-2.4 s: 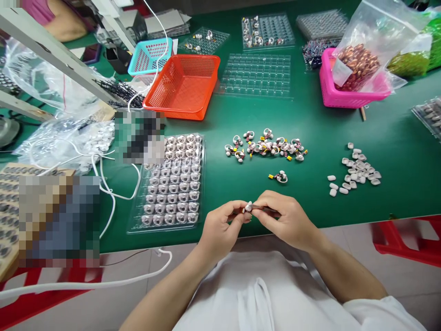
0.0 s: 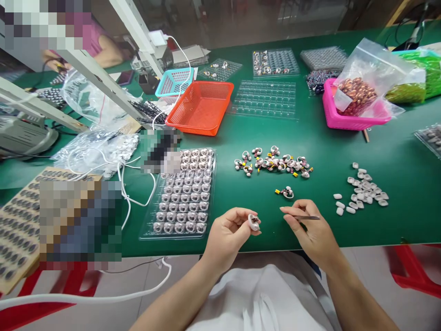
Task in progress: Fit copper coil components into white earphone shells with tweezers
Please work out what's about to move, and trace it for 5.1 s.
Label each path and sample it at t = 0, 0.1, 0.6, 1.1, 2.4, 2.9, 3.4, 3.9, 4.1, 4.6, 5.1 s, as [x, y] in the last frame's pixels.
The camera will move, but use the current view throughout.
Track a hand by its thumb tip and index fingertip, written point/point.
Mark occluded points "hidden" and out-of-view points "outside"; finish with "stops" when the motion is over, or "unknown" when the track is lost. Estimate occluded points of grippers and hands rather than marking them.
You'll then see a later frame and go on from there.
white ear-clip earphone shell: [254, 222] [253, 223] [255, 225] [253, 224] [255, 226] [256, 228] [259, 231] [258, 232] [259, 228] [262, 230] [261, 232]
metal tweezers: [302, 217] [313, 220] [306, 241] [302, 236] [299, 223] [293, 219] [294, 220] [303, 220] [284, 227] [287, 231] [282, 235]
left hand: [259, 221]/[257, 217] [258, 222]/[256, 214] [255, 225]/[256, 218] [253, 225]/[255, 218] [251, 226]/[258, 220] [255, 225]/[259, 223] [264, 227]/[265, 229] [260, 230]/[262, 229] [261, 227]/[264, 227] [263, 228]/[266, 225] [263, 230]/[266, 230]
right hand: [289, 218]/[280, 211] [294, 221]/[285, 215] [281, 238]/[278, 230] [278, 236]/[275, 228] [278, 226]/[275, 222] [281, 222]/[278, 220] [287, 224]/[282, 225] [290, 220]/[276, 226] [267, 233]/[263, 231] [268, 232]/[266, 232] [265, 236]/[266, 236]

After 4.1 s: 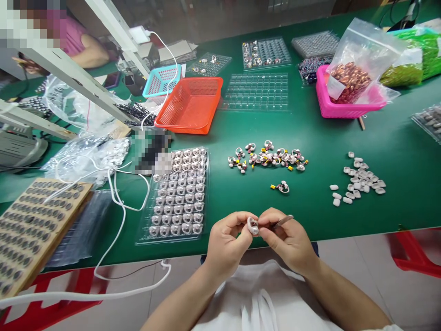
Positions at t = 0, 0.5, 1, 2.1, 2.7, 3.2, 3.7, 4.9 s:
metal tweezers: [278, 223] [281, 227] [276, 232] [262, 213] [272, 213] [273, 213] [275, 211] [278, 214]
left hand: [255, 224]/[258, 224] [257, 225]/[260, 222] [257, 227]/[260, 227] [254, 228]/[257, 220] [253, 224]/[258, 215] [251, 226]/[260, 219] [256, 230]/[263, 220] [259, 228]/[258, 222]

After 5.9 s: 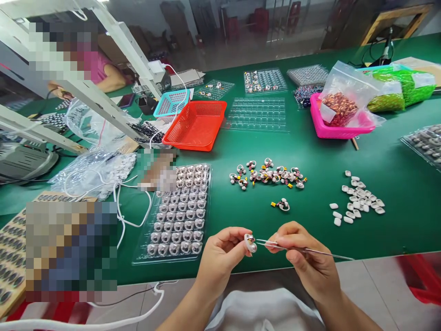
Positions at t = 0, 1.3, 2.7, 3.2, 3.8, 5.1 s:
white ear-clip earphone shell: [250, 243] [253, 252] [271, 240] [268, 250] [252, 244] [254, 246]
metal tweezers: [303, 249] [292, 234] [358, 210] [279, 246] [267, 237] [280, 238]
left hand: [253, 240]/[252, 236] [256, 247]/[255, 245] [274, 238]/[271, 237] [270, 251]/[268, 236] [252, 243]/[253, 231] [254, 243]/[256, 236]
right hand: [292, 255]/[280, 245] [283, 239]/[273, 242] [357, 211]/[352, 214] [274, 241]/[268, 226] [268, 242]/[265, 239] [262, 245]/[261, 241]

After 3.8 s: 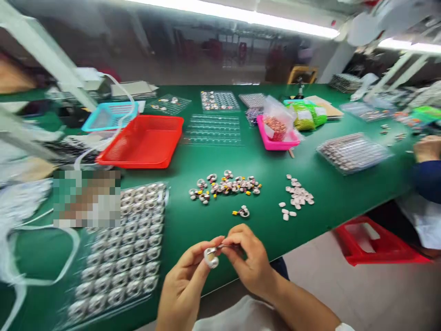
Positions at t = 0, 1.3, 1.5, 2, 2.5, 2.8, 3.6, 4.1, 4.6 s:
white ear-clip earphone shell: [211, 257] [212, 259] [213, 259] [213, 259] [214, 259] [214, 260] [219, 256] [220, 261] [217, 254]
metal tweezers: [225, 246] [235, 243] [236, 241] [234, 245] [235, 247] [237, 243] [234, 239] [237, 242] [231, 263]
left hand: [209, 256]/[213, 244] [212, 256]/[215, 248] [212, 257]/[215, 248] [212, 258]/[215, 249] [212, 259]/[215, 249] [212, 259]/[216, 247] [211, 264]/[222, 239] [217, 262]/[221, 248] [214, 250]/[215, 246]

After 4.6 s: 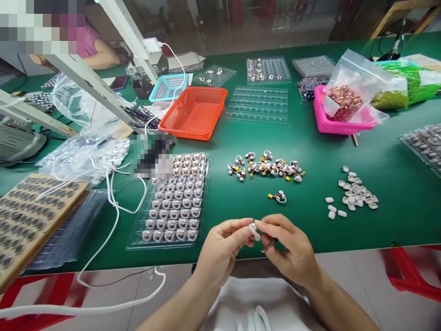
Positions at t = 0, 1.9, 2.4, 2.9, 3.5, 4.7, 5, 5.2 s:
white ear-clip earphone shell: [254, 232] [254, 228] [257, 230] [261, 232] [257, 234] [249, 243] stops
metal tweezers: [269, 246] hidden hidden hidden [271, 250] [273, 238] [270, 229] [270, 228]
small white earphone cap: [253, 226] hidden hidden hidden [256, 230] [249, 238] stops
right hand: [267, 238]/[254, 226] [247, 238]/[250, 224] unknown

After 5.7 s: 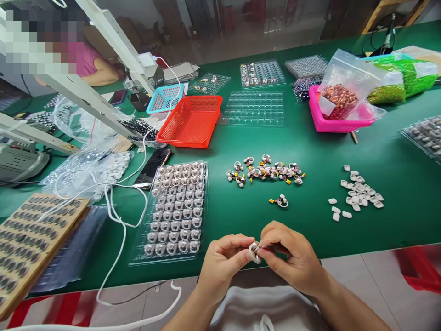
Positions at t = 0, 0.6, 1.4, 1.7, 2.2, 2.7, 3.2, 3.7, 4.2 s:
white ear-clip earphone shell: [255, 252] [254, 252] [252, 258] [254, 267] [256, 268] [265, 264] [271, 263] [262, 263] [254, 248]
metal tweezers: [276, 246] [266, 234] [265, 238] [262, 252] [265, 258] [275, 260] [291, 255] [288, 258] [266, 247]
small white earphone cap: [256, 246] [255, 246] [252, 251] [255, 258] [258, 259] [259, 259] [263, 257] [256, 257] hidden
left hand: [255, 252]/[252, 242] [253, 252]/[251, 242] [254, 256]/[251, 249] [256, 262]/[245, 248] [258, 260]/[249, 249] [274, 287]/[261, 234] [277, 277]/[267, 232] [265, 273]/[259, 236] [260, 261]/[259, 238]
right hand: [261, 251]/[261, 252] [258, 246]/[257, 244] [255, 251]/[252, 248] [258, 266]/[254, 267] [260, 267]/[250, 266] [262, 265]/[252, 259] [265, 263]/[258, 265] [258, 267]/[252, 269] [255, 246]/[250, 247]

